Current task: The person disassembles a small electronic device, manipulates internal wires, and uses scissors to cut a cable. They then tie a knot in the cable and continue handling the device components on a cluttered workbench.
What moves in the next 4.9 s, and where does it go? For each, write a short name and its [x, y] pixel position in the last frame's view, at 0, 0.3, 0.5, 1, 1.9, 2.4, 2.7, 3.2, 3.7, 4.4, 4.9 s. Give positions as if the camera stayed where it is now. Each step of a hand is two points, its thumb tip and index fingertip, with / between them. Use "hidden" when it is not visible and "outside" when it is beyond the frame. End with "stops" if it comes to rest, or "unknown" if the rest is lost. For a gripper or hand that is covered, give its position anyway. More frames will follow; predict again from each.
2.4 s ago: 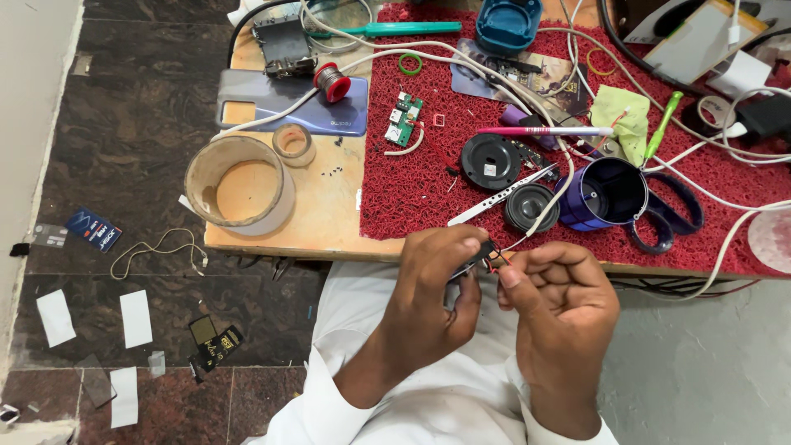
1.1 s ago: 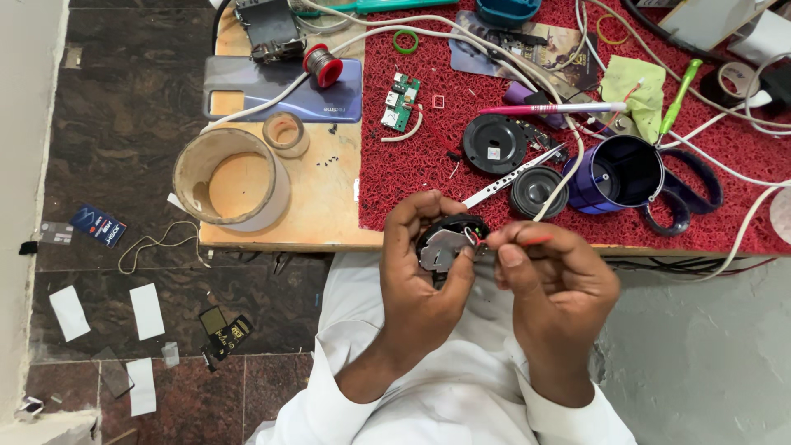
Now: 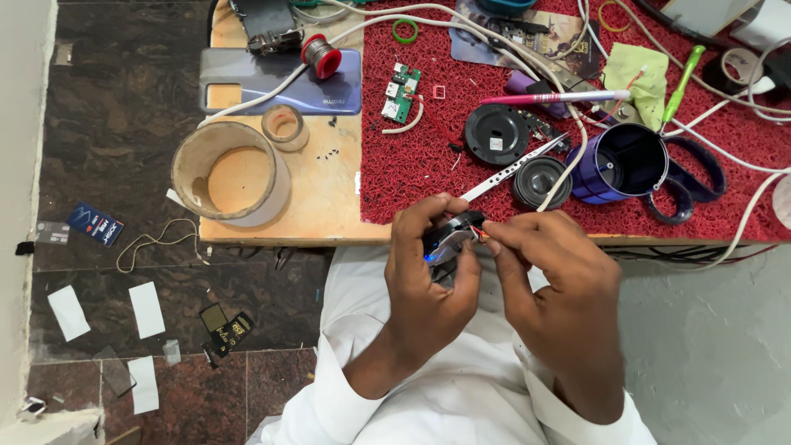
round black speaker base with circuit board and wires: [450, 240] [457, 242] [460, 243] [460, 244] [456, 245] [464, 248] [465, 270] [452, 297] [464, 295] [463, 292] [471, 277]
left hand: [468, 243]/[443, 198] [471, 248]/[452, 205] [474, 251]/[459, 207] [473, 250]/[457, 205] [475, 254]/[451, 202] [471, 251]/[462, 224] [474, 284]/[436, 243] [443, 321]/[432, 271] [461, 320]/[456, 249] [464, 312]/[466, 236] [476, 291]/[469, 227]
right hand: [492, 243]/[492, 221] [504, 252]/[498, 236] [506, 249]/[503, 234] [496, 238]/[501, 232] [492, 241]/[500, 223] [493, 246]/[499, 234] [523, 261]/[500, 226] [485, 305]/[472, 285] [499, 305]/[502, 298] [521, 267]/[530, 261] [520, 291]/[511, 269]

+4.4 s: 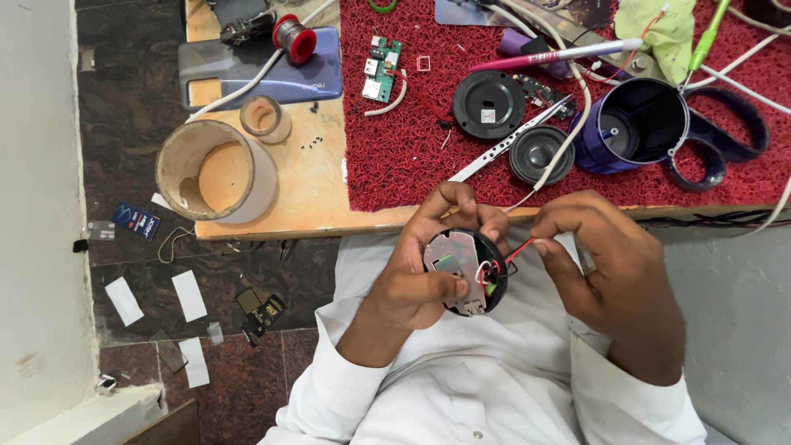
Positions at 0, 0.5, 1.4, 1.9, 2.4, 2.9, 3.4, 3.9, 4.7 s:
round black speaker base with circuit board and wires: [465, 268] [477, 251] [475, 259] [477, 259] [476, 259] [473, 257] [466, 250] [466, 250] [446, 205]
left hand: [464, 289]/[470, 207] [482, 266]/[474, 196] [488, 280]/[476, 226] [486, 278]/[478, 217] [489, 278]/[474, 213] [483, 275]/[471, 212] [475, 268]/[461, 197] [473, 267]/[465, 196] [465, 215]/[432, 151]
right hand: [534, 236]/[545, 230] [533, 264]/[523, 240] [532, 255]/[526, 220] [537, 243]/[538, 214] [532, 253]/[525, 253] [555, 227]/[544, 236] [558, 223]/[541, 216] [550, 246]/[560, 232] [474, 271]/[508, 163]

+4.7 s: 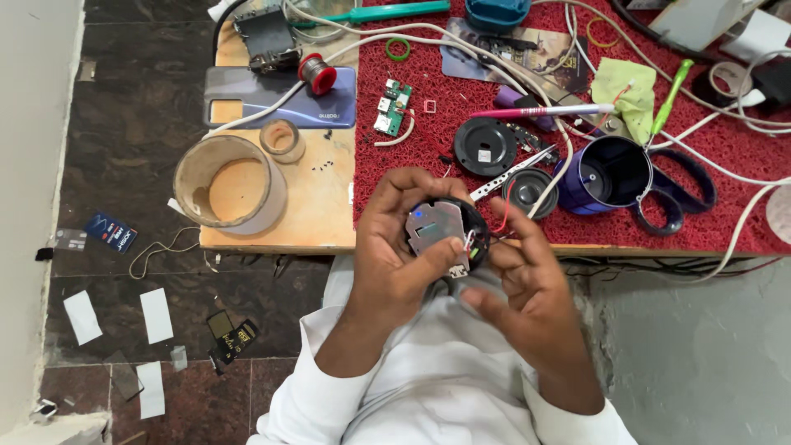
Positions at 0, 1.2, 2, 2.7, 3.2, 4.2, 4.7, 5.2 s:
round black speaker base with circuit board and wires: [444, 235] [445, 245] [455, 261] [454, 264] [457, 268] [459, 273] stops
left hand: [460, 244]/[434, 187] [463, 254]/[444, 207] [469, 268]/[459, 234] [468, 271]/[460, 243] [463, 280]/[462, 255] [476, 293]/[472, 259] [478, 300]/[462, 270] [463, 296]/[454, 256]
right hand: [464, 297]/[494, 203] [578, 300]/[569, 269] [559, 287]/[559, 272] [555, 279]/[558, 271] [551, 277]/[555, 267] [516, 295]/[528, 275] [507, 293]/[513, 277] [498, 296]/[506, 278]

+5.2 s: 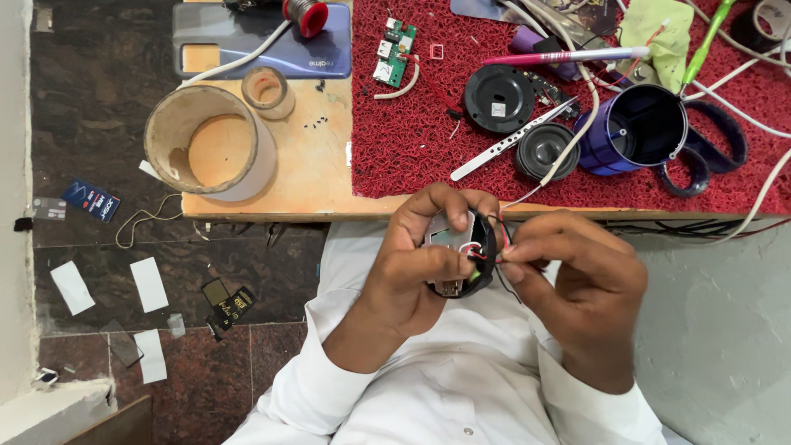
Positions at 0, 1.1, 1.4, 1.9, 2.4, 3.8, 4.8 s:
round black speaker base with circuit board and wires: [460, 247] [402, 207] [413, 205] [431, 224] [431, 223] [439, 232] [447, 239]
white cable with stripped end: [569, 42] [535, 69] [503, 68] [505, 74] [504, 78] [542, 78] [512, 77]
left hand: [462, 269]/[452, 224] [423, 224]/[398, 195] [439, 225]/[410, 198] [456, 238]/[438, 216] [469, 246]/[444, 211] [480, 251]/[457, 225] [473, 269]/[449, 221]
right hand: [500, 268]/[511, 249] [538, 192]/[554, 172] [514, 215]/[534, 198] [488, 223]/[497, 206] [490, 222]/[499, 202] [495, 234]/[503, 217] [496, 248]/[505, 240]

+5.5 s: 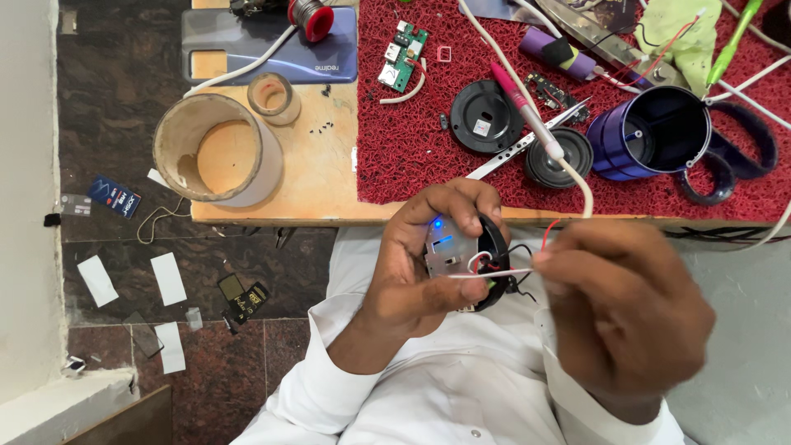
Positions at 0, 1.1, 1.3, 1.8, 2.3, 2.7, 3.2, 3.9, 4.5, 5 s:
round black speaker base with circuit board and wires: [463, 256] [463, 250] [463, 250] [466, 244] [472, 242] [459, 235] [450, 224] [425, 124] [407, 118] [398, 119]
white cable with stripped end: [525, 94] [586, 107] [586, 107] [574, 106] [558, 102] [549, 98] [532, 92] [516, 51] [489, 28] [484, 35]
left hand: [475, 294]/[465, 236] [478, 278]/[465, 231] [480, 280]/[466, 233] [495, 265]/[474, 226] [514, 261]/[500, 249] [499, 246]/[488, 238] [493, 238]/[480, 213] [436, 127]/[434, 84] [426, 132]/[401, 67] [505, 290]/[494, 237]
right hand: [543, 251]/[557, 251] [564, 273]/[592, 263] [553, 269]/[577, 264] [557, 252]/[572, 252] [528, 257]/[545, 232] [549, 224]/[561, 208] [549, 210]/[563, 204] [707, 166]/[700, 154] [573, 208]/[573, 198] [527, 252]/[541, 236]

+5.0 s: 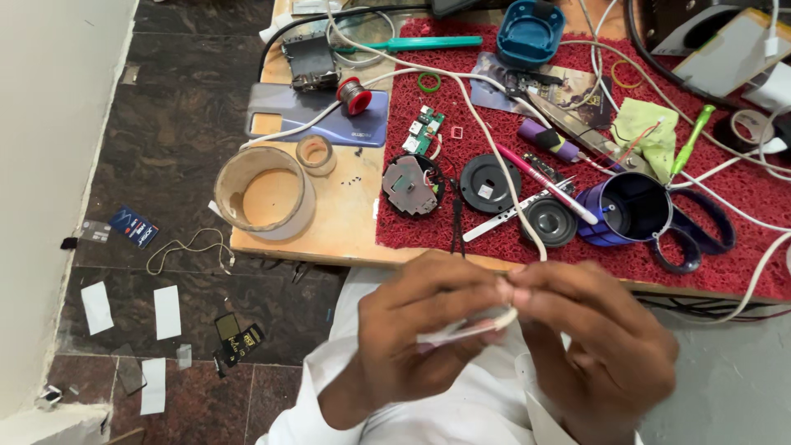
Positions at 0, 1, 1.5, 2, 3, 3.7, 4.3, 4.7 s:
white cable with stripped end: [492, 143] [470, 167] [453, 163] [475, 165] [462, 174] [469, 182] [461, 202] [488, 228]
left hand: [500, 330]/[494, 285] [486, 343]/[482, 327] [476, 333]/[483, 317] [522, 328]/[523, 336] [489, 326]/[484, 334] [501, 334]/[513, 337] [547, 412]/[531, 398] [529, 409]/[518, 399]
right hand: [517, 303]/[528, 288] [492, 334]/[496, 319] [584, 304]/[565, 302] [616, 318]/[600, 323] [569, 343]/[566, 340] [523, 355]/[517, 315] outside/[539, 430] outside

